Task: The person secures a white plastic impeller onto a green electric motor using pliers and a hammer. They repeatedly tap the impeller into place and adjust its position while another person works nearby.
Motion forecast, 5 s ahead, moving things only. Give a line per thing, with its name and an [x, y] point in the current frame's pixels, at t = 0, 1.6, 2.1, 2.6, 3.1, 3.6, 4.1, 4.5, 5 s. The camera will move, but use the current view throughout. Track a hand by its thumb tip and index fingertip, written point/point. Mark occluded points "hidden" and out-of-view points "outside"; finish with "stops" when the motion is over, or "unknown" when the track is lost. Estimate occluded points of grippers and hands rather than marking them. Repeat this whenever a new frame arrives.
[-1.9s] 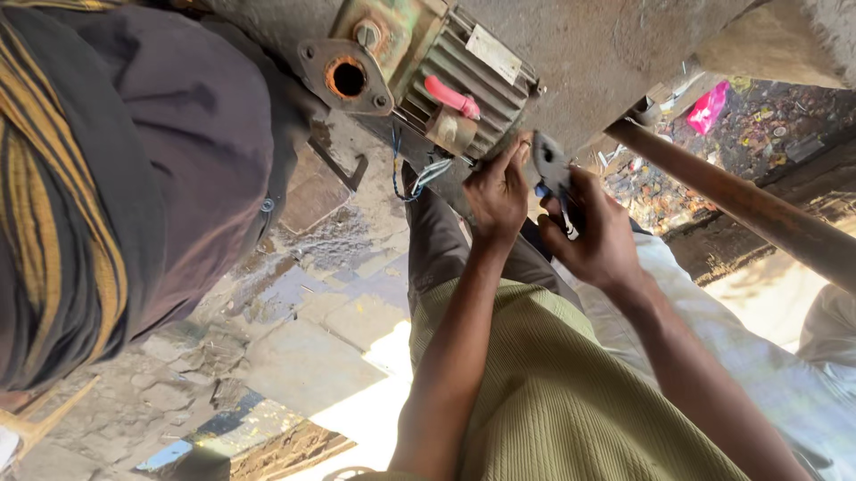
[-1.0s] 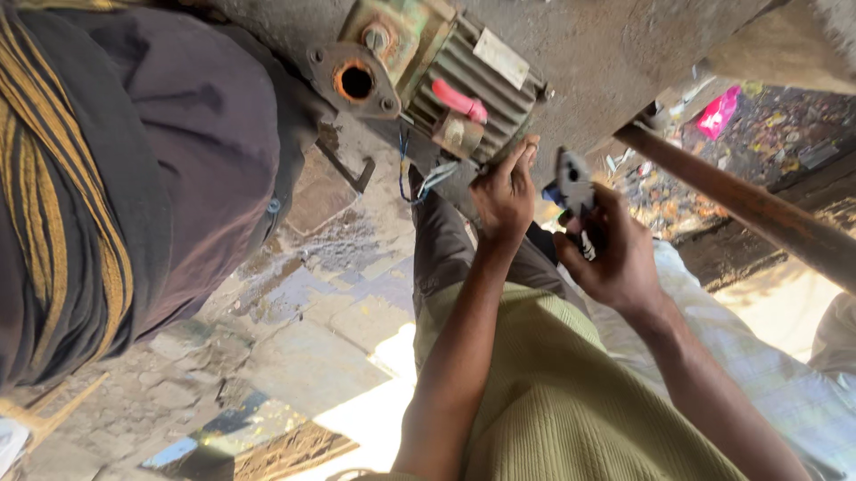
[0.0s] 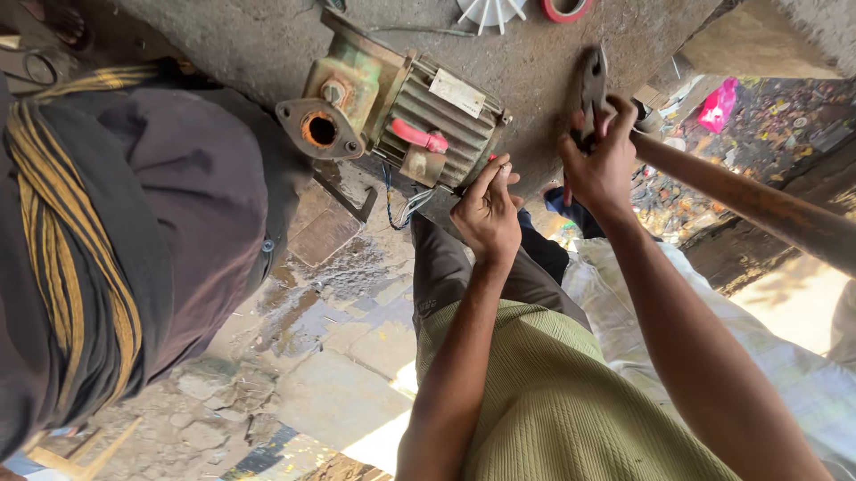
red-handled pliers: [590, 118] [582, 75] [591, 90] stops
white plastic impeller: [492, 8] [492, 8] outside outside [491, 178] [514, 154] [516, 156] [521, 142] [523, 139]
left hand: [502, 168]/[506, 156] [502, 168]/[511, 164] [431, 258]/[441, 251] [414, 266]/[423, 259] [501, 115]/[511, 83] [517, 113]/[509, 90] [531, 116]/[521, 93] [527, 114]/[526, 89] [529, 117]/[530, 90]
right hand: [567, 130]/[608, 92] [529, 102]/[538, 103] [468, 38]/outside [487, 3]/outside [484, 206]/[501, 159] [496, 212]/[510, 159] [504, 215]/[511, 170] [504, 213]/[504, 179] [502, 212]/[499, 181]

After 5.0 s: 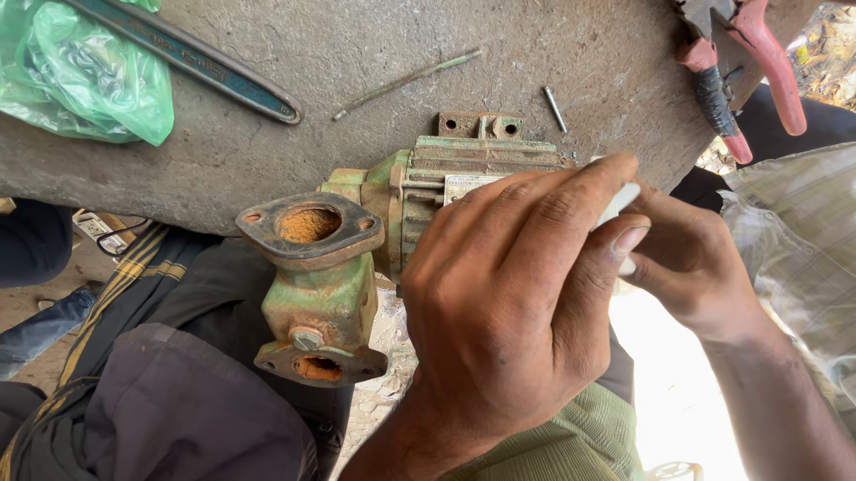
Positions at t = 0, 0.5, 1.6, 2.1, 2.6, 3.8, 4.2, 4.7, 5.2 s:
red-handled pliers: [729, 51] [729, 51] [729, 51] [729, 51] outside [562, 296] [642, 287] [638, 289] [584, 300]
white plastic impeller: [619, 214] [623, 204] [593, 231] [603, 191] [616, 147] [577, 220] [575, 224] [578, 231] [584, 227]
left hand: [622, 231]/[610, 173] [625, 234]/[610, 181] [571, 268]/[592, 154] [599, 235]/[611, 147] [594, 232]/[612, 143] [550, 295]/[579, 172] [554, 295]/[568, 171] [546, 300]/[588, 180] [561, 286]/[582, 180]
right hand: [613, 258]/[594, 205] [609, 260]/[599, 192] [578, 256]/[594, 161] outside [678, 58]/outside [525, 320]/[552, 297] [564, 305]/[584, 285] [571, 322]/[597, 280] [537, 326]/[567, 301]

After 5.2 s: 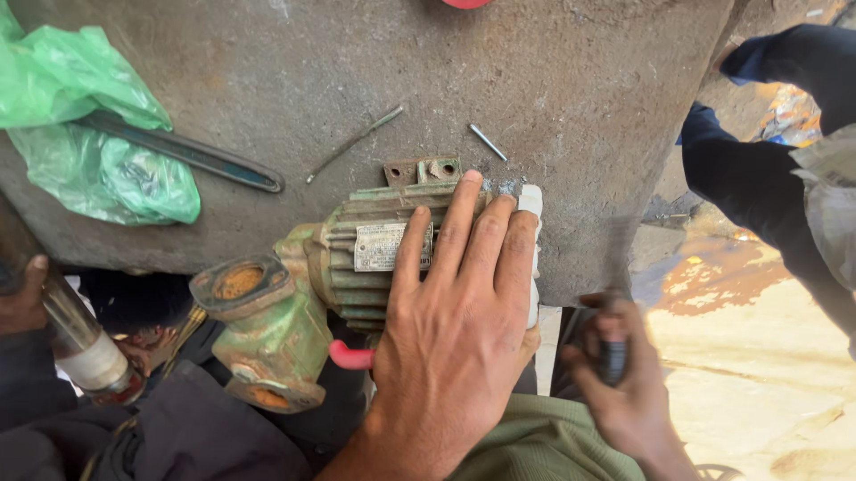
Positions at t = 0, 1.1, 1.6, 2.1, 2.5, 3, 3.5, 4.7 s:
red-handled pliers: [613, 321] [612, 309] [626, 326] [696, 339] [631, 304] [653, 320] [680, 339] [668, 300]
white plastic impeller: [534, 254] [529, 240] [522, 207] [523, 209] [517, 207] [523, 212] stops
left hand: [532, 314]/[520, 207] [539, 321]/[511, 213] [528, 288]/[522, 208] [532, 300]/[521, 216] [533, 295]/[519, 215] [526, 292]/[523, 217] [534, 291]/[528, 217] [536, 290]/[520, 218]
right hand: [562, 352]/[591, 323] [560, 347]/[586, 317] [563, 358]/[588, 342] [573, 349]/[596, 320] [576, 364]/[593, 305] [526, 380]/[554, 323] [578, 354]/[614, 318] [597, 338]/[631, 297]

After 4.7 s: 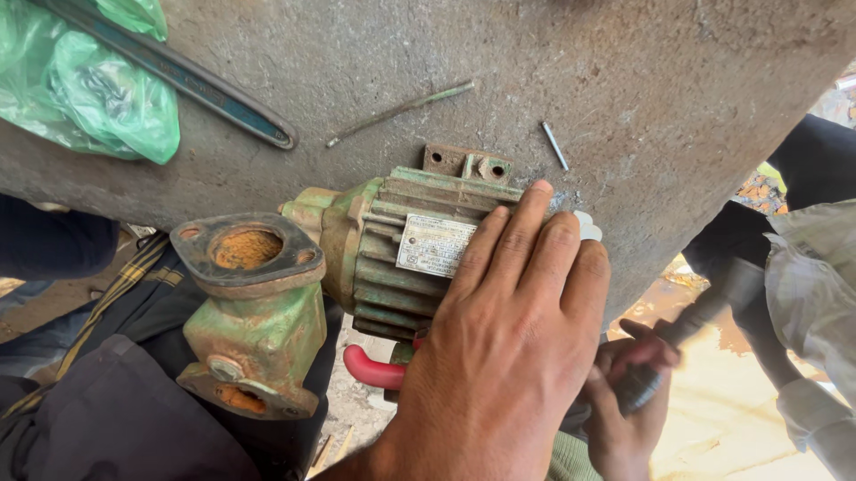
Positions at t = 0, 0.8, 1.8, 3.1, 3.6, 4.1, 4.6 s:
red-handled pliers: [665, 341] [613, 369] [647, 96] [652, 144] stops
white plastic impeller: [588, 228] [587, 227] [598, 228] [588, 236] [589, 232] [586, 248] [590, 231]
short metal pin: [555, 146] [555, 146] [555, 146] [664, 264] [623, 317] [627, 326] hidden
left hand: [578, 317]/[578, 236] [580, 329]/[578, 233] [569, 331]/[585, 227] [592, 309]/[590, 247] [593, 307]/[587, 227] [598, 315]/[598, 230] [592, 311]/[590, 228]
right hand: [584, 367]/[624, 330] [553, 392]/[592, 359] [548, 128]/[586, 124] [705, 245]/[715, 231] [636, 311]/[668, 325] [617, 317]/[644, 330] [622, 302]/[630, 316]

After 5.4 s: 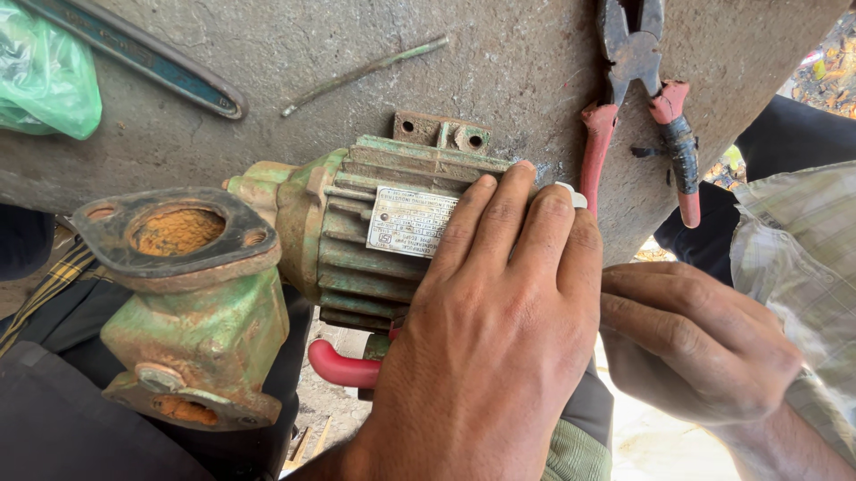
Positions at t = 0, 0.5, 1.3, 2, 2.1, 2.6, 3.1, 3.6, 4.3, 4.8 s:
red-handled pliers: [637, 100] [637, 100] [637, 100] [637, 100] [637, 100] [659, 227] [518, 342] [557, 341] [740, 367] [724, 345]
white plastic impeller: [572, 198] [578, 198] [570, 199] [532, 274] [535, 271] [547, 270] [548, 273] [551, 271] [559, 208] [561, 205]
left hand: [576, 287]/[569, 193] [574, 291]/[569, 193] [551, 284]/[567, 196] [505, 344]/[538, 220] [512, 342]/[548, 219] [529, 340]/[569, 210] [532, 334]/[561, 204] [533, 340]/[569, 199] [523, 299]/[566, 199] [520, 296]/[559, 200]
right hand: [606, 273]/[603, 290] [582, 306]/[608, 293] [551, 303]/[564, 291] [575, 197]/[668, 85] [546, 218]/[672, 96] [659, 293]/[632, 193] [509, 380]/[571, 316] [511, 379]/[562, 309] [689, 342]/[704, 307] [703, 341]/[720, 310]

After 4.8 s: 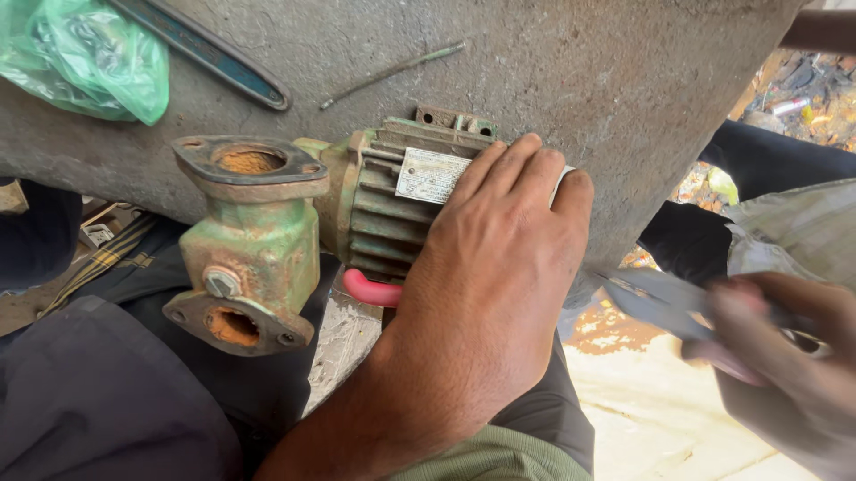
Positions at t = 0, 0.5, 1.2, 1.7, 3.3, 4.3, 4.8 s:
red-handled pliers: [716, 323] [696, 298] [700, 301] [766, 338] [707, 305] [740, 299] [676, 288]
left hand: [527, 266]/[560, 178] [541, 266]/[561, 192] [541, 262]/[555, 177] [540, 269]/[564, 189] [534, 268]/[554, 202] [540, 265]/[563, 197] [544, 264]/[566, 207]
right hand: [699, 332]/[712, 298] [694, 320]/[692, 282] [723, 332]/[722, 303] [702, 328]/[699, 302] [733, 313]/[712, 298] [731, 309]/[739, 288] [707, 317]/[689, 284]

